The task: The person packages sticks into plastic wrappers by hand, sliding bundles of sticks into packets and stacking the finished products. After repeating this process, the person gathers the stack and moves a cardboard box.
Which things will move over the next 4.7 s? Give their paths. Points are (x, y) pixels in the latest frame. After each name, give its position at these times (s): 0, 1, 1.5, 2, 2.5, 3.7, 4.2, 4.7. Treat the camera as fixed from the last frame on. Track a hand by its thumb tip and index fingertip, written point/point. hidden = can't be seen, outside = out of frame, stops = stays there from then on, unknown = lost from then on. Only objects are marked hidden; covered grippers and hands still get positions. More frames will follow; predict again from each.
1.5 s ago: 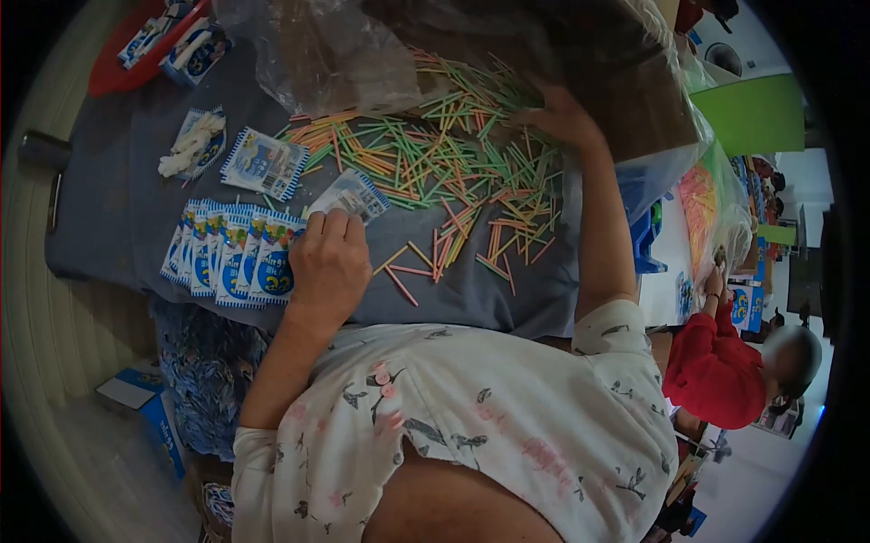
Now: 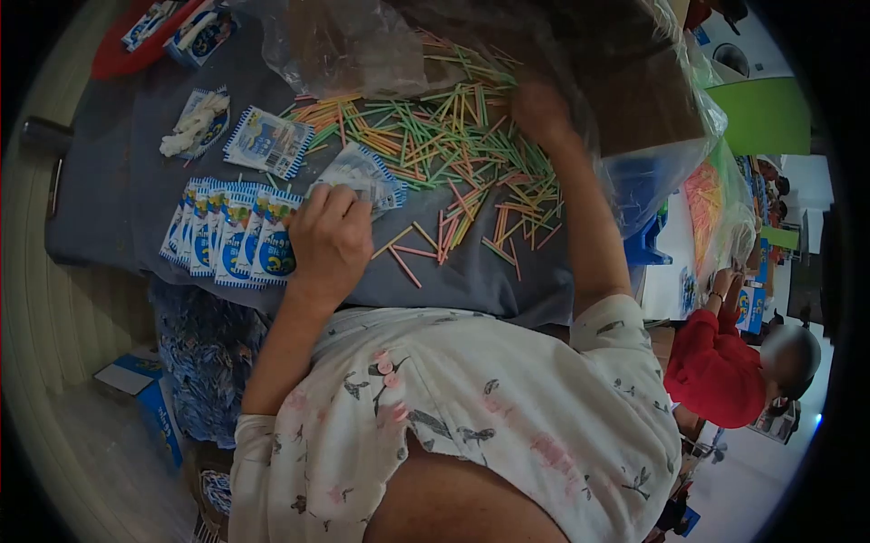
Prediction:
blue and white plastic wrapper: (356, 185) (377, 184) (452, 134) (452, 117) (448, 115) (477, 99) (359, 164) (263, 235)
bundle of colored sticks: hidden (563, 92) (558, 99) (522, 100) (522, 101) (482, 87) hidden hidden
left hand: (359, 215)/(362, 204) (358, 203)/(360, 195) (443, 152)/(439, 144) (440, 138)/(437, 130) (437, 138)/(434, 124) (460, 113)/(467, 91) (422, 171)/(431, 159) (243, 229)/(246, 214)
right hand: (511, 94)/(513, 79) (577, 67)/(531, 64) (564, 76)/(501, 74) (504, 81)/(440, 87) (538, 78)/(464, 77) (480, 82)/(451, 44) (430, 190)/(384, 102) (420, 161)/(414, 139)

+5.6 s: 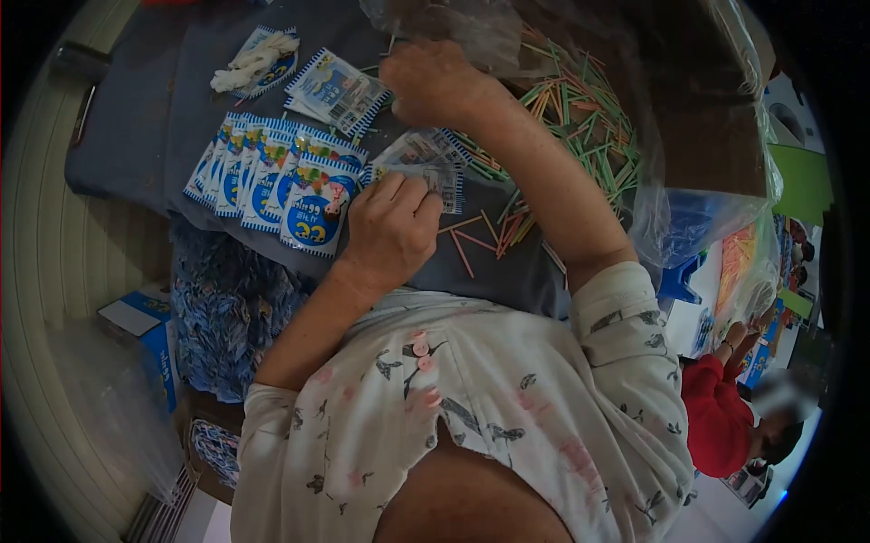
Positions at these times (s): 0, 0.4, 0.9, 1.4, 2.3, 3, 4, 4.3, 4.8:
blue and white plastic wrapper: (419, 187) (425, 180) (431, 194) (416, 180) (424, 186) (516, 141) (581, 102) (571, 94) (543, 99)
bundle of colored sticks: hidden hidden hidden (546, 144) (619, 150) (662, 161) (593, 94) (587, 92) hidden
left hand: (424, 211)/(425, 211) (422, 211)/(432, 197) (409, 218)/(423, 201) (407, 208)/(417, 194) (410, 196)/(415, 183) (491, 160)/(486, 153) (564, 119)/(569, 95) (557, 116)/(560, 94) (530, 116)/(538, 98)
right hand: (406, 101)/(398, 81) (441, 91)/(438, 75) (541, 164)/(527, 135) (554, 159)/(552, 134) (583, 128)/(581, 137) (674, 140)/(628, 123) (627, 62)/(562, 70) (669, 67)/(649, 30) (589, 112)/(581, 68)

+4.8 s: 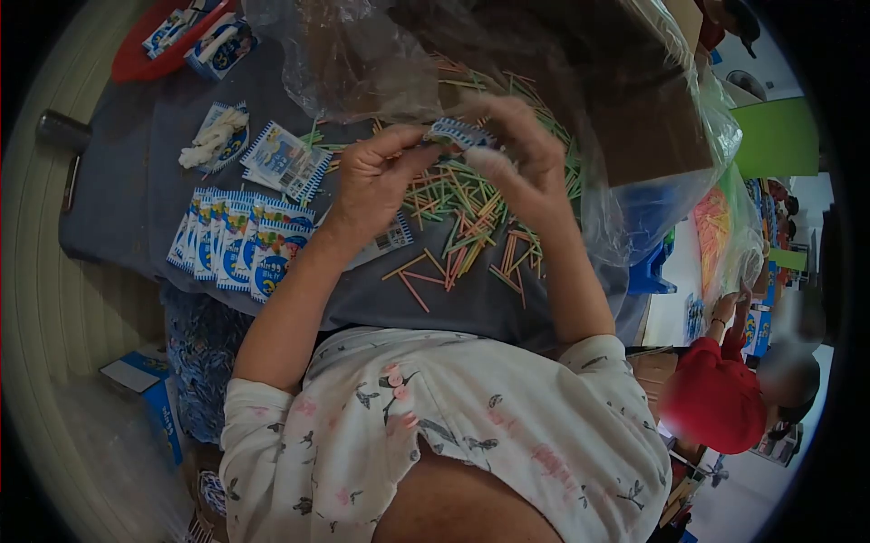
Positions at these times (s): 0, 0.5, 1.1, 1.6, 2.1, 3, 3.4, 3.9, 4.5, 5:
blue and white plastic wrapper: (457, 134) (304, 253) (289, 257) stops
blue and white plastic wrapper: hidden (368, 236) (369, 211) (370, 204) (370, 208) (378, 224) (379, 216) (407, 208) (467, 181) (499, 173)
bundle of colored sticks: hidden hidden hidden (629, 182) (599, 175) (527, 163) (538, 163) (542, 166) (529, 167) (495, 168)
left hand: (439, 156)/(445, 137) (292, 254)/(288, 226) (375, 248)/(383, 226) (374, 241)/(379, 221) (375, 242)/(381, 226) (374, 247)/(379, 238) (368, 236)/(374, 226) (387, 226)/(385, 220) (451, 201)/(449, 190) (473, 189)/(475, 168)
right hand: (484, 140)/(472, 100) (534, 147)/(530, 112) (565, 180)/(564, 162) (606, 182)/(610, 166) (530, 199)/(544, 181) (505, 174)/(505, 150) (495, 167)/(493, 148) (528, 151)/(511, 171) (538, 143)/(487, 148) (539, 153)/(502, 94)

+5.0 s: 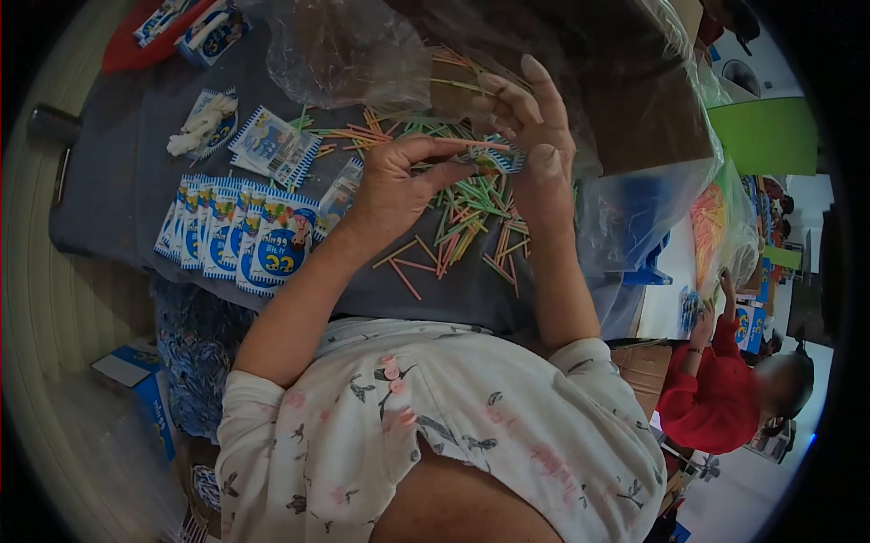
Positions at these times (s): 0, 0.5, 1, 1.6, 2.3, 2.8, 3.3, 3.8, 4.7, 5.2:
blue and white plastic wrapper: (493, 157) (426, 212) (283, 240) (265, 265) (230, 264) (223, 265) hidden hidden hidden hidden
stack of filled blue packets: (234, 229) (234, 229) (234, 229) (235, 229) (215, 226) (208, 228) (176, 270) (198, 226) (215, 210) (267, 143)
left hand: (466, 173)/(468, 152) (429, 228)/(425, 204) (282, 258)/(277, 210) (178, 218)/(152, 207) (218, 247)/(174, 209) (208, 245)/(193, 205) (181, 310)/(110, 270) (190, 263)/(137, 214) (183, 253)/(159, 223) (198, 235)/(165, 201)
right hand: (535, 135)/(498, 76) (478, 151)/(447, 128) (497, 36)/(503, 20) (272, 274)/(279, 246) (231, 262)/(240, 237) (234, 261)/(233, 234) (187, 308)/(150, 244) (218, 262)/(174, 206) (208, 235)/(182, 221) (294, 161)/(280, 147)

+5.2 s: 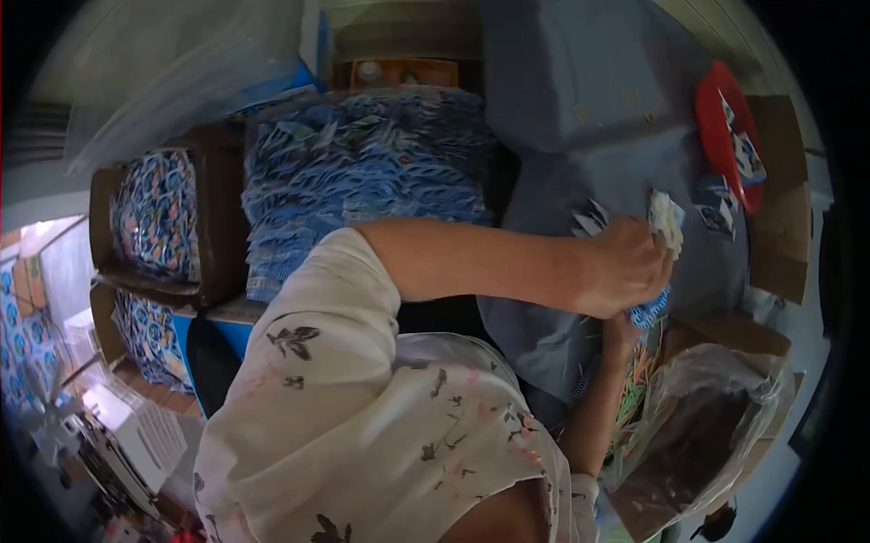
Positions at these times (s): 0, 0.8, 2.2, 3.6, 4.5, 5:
stack of filled blue packets: (647, 301) (410, 84) hidden hidden hidden hidden
large clear plastic liner bag: (701, 428) (701, 428) (701, 428) (696, 409) (694, 417) (687, 398)
large brown cardboard box: (707, 429) (707, 429) (714, 448) (698, 445) stops
left hand: (618, 284)/(659, 257) (399, 101)/(408, 77) (488, 166)/(533, 119) (677, 369)/(678, 362) (697, 373)/(701, 373) (683, 346)/(690, 342)
right hand: (612, 294)/(625, 282) (566, 293)/(595, 259) (676, 512)/(690, 526) (696, 427)/(709, 421) (655, 394)/(671, 391) (651, 378)/(666, 378)

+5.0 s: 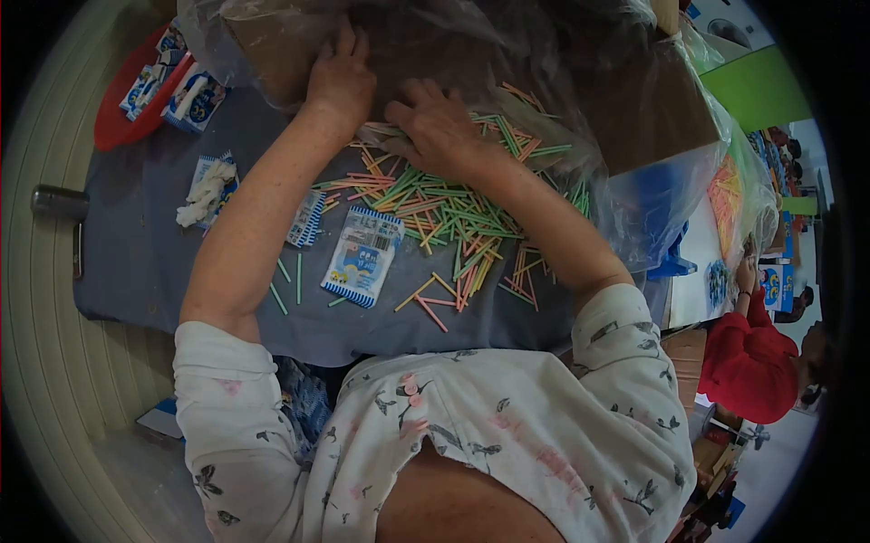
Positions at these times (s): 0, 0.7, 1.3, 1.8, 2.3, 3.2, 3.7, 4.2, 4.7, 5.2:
large clear plastic liner bag: (428, 65) (443, 66) (430, 65) (463, 64) (468, 65) (476, 65) (477, 60) (489, 51) (495, 55) (482, 68)
left hand: (356, 91)/(357, 74) (428, 65)/(427, 57) (407, 60)/(407, 60) (408, 69)/(417, 59) (463, 72)/(465, 60) (459, 15)/(455, 10) (433, 22)/(433, 18) (454, 25)/(459, 17) (441, 8)/(442, 1) (444, 10)/outside
right hand: (392, 146)/(394, 117) (420, 141)/(422, 115) (467, 127)/(462, 107) (536, 117)/(539, 94) (510, 109)/(510, 98) (543, 103)/(553, 81) (579, 65)/(581, 73) (633, 83)/(633, 72) (635, 117)/(639, 107) (478, 137)/(471, 103)

